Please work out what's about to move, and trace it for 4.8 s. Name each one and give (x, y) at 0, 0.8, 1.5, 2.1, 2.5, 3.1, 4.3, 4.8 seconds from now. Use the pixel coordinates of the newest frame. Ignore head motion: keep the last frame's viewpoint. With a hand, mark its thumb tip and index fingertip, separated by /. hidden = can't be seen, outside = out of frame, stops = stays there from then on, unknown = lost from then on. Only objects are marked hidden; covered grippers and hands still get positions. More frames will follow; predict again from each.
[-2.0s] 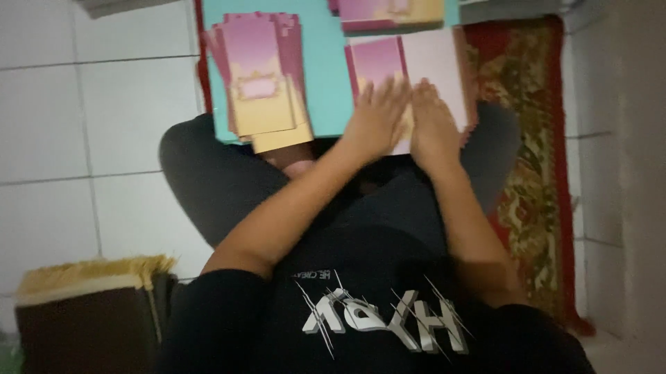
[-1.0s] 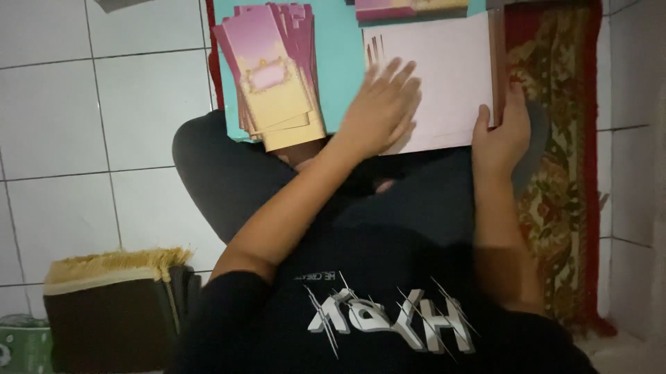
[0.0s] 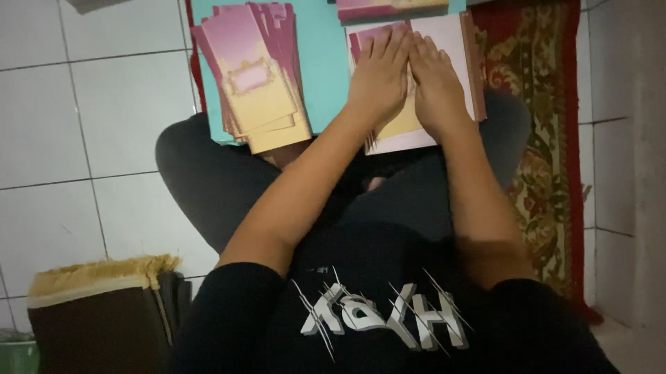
pink and yellow card: (387, 83) (389, 75) (391, 75) (390, 78) (393, 77) (391, 88) (248, 84) (248, 84)
pink and yellow card: hidden hidden hidden hidden hidden hidden (424, 77) (400, 75)
left hand: (408, 67)/(408, 32) (404, 49)/(403, 17) (410, 49)/(413, 9) (409, 62)/(409, 22) (411, 56)/(412, 19) (405, 114)/(413, 82) (409, 99)/(413, 74) (405, 77)/(400, 61)
right hand: (419, 76)/(410, 39) (429, 97)/(425, 61) (429, 114)/(430, 76) (428, 108)/(415, 70) (430, 89)/(423, 52) (419, 70)/(419, 33) (478, 92)/(489, 72) (422, 103)/(412, 82)

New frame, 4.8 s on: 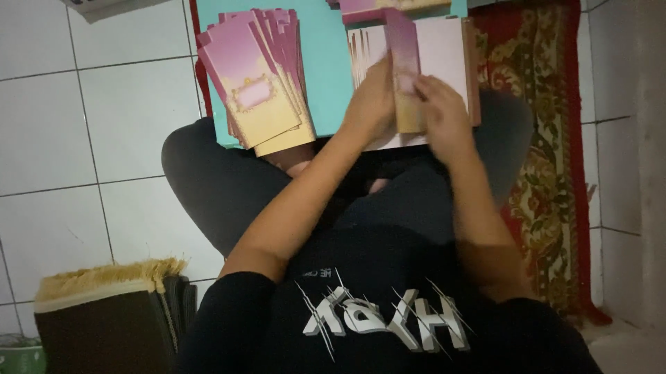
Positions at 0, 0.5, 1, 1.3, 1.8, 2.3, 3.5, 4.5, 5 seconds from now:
pink and yellow card: (404, 75) (395, 77) (393, 75) (393, 79) (393, 82) (390, 86) (394, 76) (263, 76) (263, 76)
left hand: (409, 76)/(404, 61) (415, 74)/(422, 38) (419, 63)/(418, 26) (422, 62)/(414, 24) (415, 68)/(415, 36) (407, 69)/(409, 38) (417, 74)/(424, 49) (396, 126)/(390, 80) (402, 82)/(402, 53)
right hand: (426, 102)/(416, 82) (431, 89)/(426, 54) (428, 99)/(427, 66) (428, 106)/(427, 68) (424, 93)/(421, 60) (417, 78)/(414, 43) (418, 51)/(419, 24) (446, 91)/(483, 74) (466, 85)/(452, 65)

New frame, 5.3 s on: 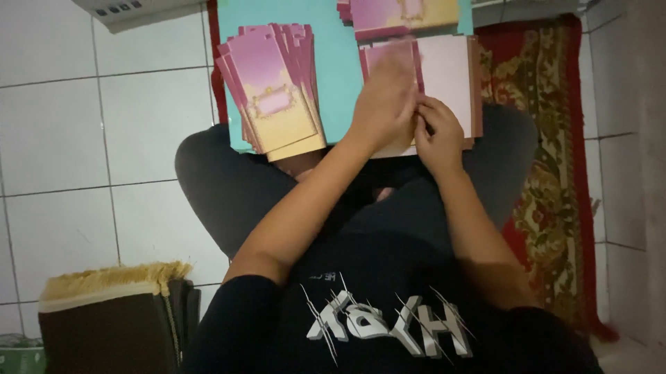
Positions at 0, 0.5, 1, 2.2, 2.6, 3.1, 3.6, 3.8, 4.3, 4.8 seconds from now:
pink and yellow card: (393, 96) (391, 96) (393, 93) (387, 97) (388, 91) (389, 86) (392, 90) (392, 90) (387, 98) (279, 84)
left hand: (416, 91)/(418, 58) (416, 87)/(412, 55) (411, 84)/(409, 48) (407, 98)/(409, 67) (405, 92)/(409, 61) (409, 88)/(406, 54) (414, 75)/(411, 39) (413, 85)/(413, 55) (412, 151)/(420, 101) (314, 129)/(324, 104)
right hand: (421, 120)/(416, 108) (422, 100)/(414, 65) (411, 72)/(413, 44) (417, 96)/(415, 67) (420, 113)/(412, 81) (424, 116)/(417, 84) (427, 129)/(426, 95) (419, 91)/(418, 59) (433, 96)/(425, 70) (431, 105)/(435, 78)

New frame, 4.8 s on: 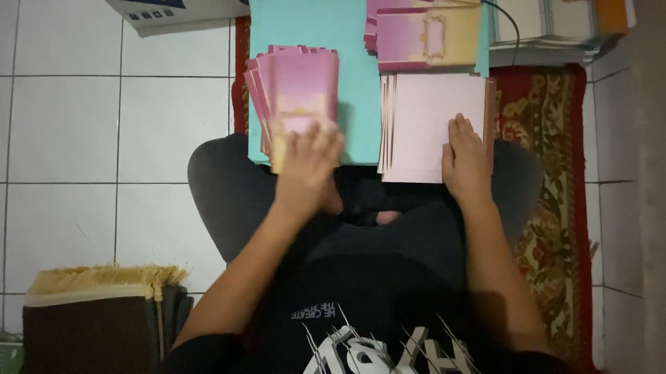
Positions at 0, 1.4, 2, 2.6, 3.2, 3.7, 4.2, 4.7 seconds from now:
pink and yellow card: (437, 127) (444, 117) (421, 126) (423, 118) (424, 120) (420, 119) (416, 120) (418, 126)
left hand: (331, 158)/(345, 135) (414, 155)/(426, 124) (436, 128)/(446, 98) (432, 114)/(441, 79) (435, 112)/(442, 85) (439, 103)/(439, 74) (433, 107)/(440, 69) (433, 115)/(434, 79)
right hand: (447, 144)/(452, 119) (479, 165)/(453, 132) (444, 156)/(432, 128) (450, 140)/(447, 104) (446, 138)/(449, 104) (441, 152)/(445, 122) (442, 157)/(446, 125) (447, 158)/(440, 126)

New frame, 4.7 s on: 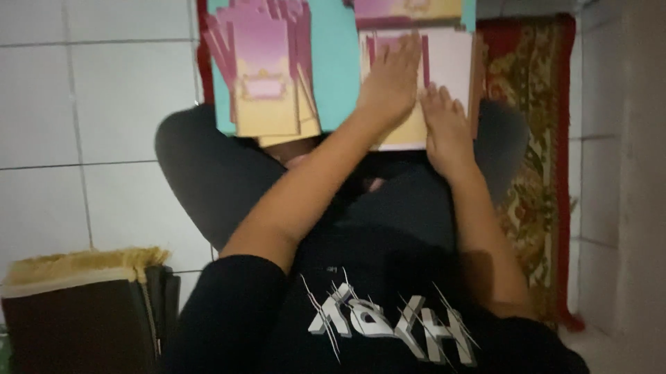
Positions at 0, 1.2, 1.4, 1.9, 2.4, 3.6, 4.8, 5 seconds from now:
pink and yellow card: (400, 90) (398, 80) (394, 83) (397, 81) (397, 84) (254, 61) stops
pink and yellow card: hidden hidden hidden hidden hidden (421, 86) (397, 86) (398, 81)
left hand: (415, 78)/(415, 38) (427, 61)/(422, 18) (415, 74)/(421, 31) (415, 80)/(412, 43) (414, 90)/(413, 55) (397, 112)/(401, 77) (414, 84)/(419, 44) (415, 65)/(423, 27)
right hand: (431, 124)/(423, 90) (429, 108)/(433, 75) (425, 116)/(429, 84) (427, 122)/(429, 86) (426, 89)/(432, 55) (456, 102)/(482, 91) (428, 83)/(428, 44) (430, 97)/(430, 64)

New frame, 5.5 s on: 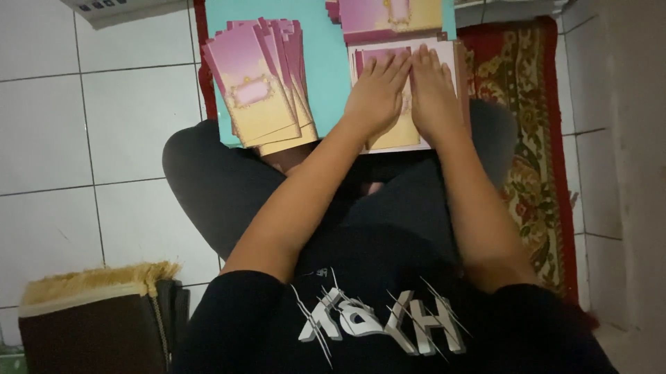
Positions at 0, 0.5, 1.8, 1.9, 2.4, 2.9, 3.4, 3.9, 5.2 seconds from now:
pink and yellow card: (389, 98) (392, 95) (391, 98) (392, 96) (390, 95) (375, 121) (248, 91) (258, 88) (258, 88)
pink and yellow card: hidden hidden hidden hidden hidden (413, 91) (413, 91) (416, 93) (380, 96)
left hand: (401, 93)/(407, 57) (403, 88)/(409, 53) (407, 98)/(409, 60) (406, 82)/(409, 47) (405, 89)/(407, 54) (372, 186)/(392, 152) (279, 142)/(281, 114) (391, 127)/(398, 100) (401, 84)/(399, 49)
right hand: (413, 84)/(413, 53) (416, 72)/(419, 43) (419, 101)/(419, 62) (422, 110)/(423, 80) (418, 83)/(413, 46) (430, 129)/(424, 107) (447, 116)/(480, 97) (463, 117)/(472, 103) (416, 130)/(415, 97)

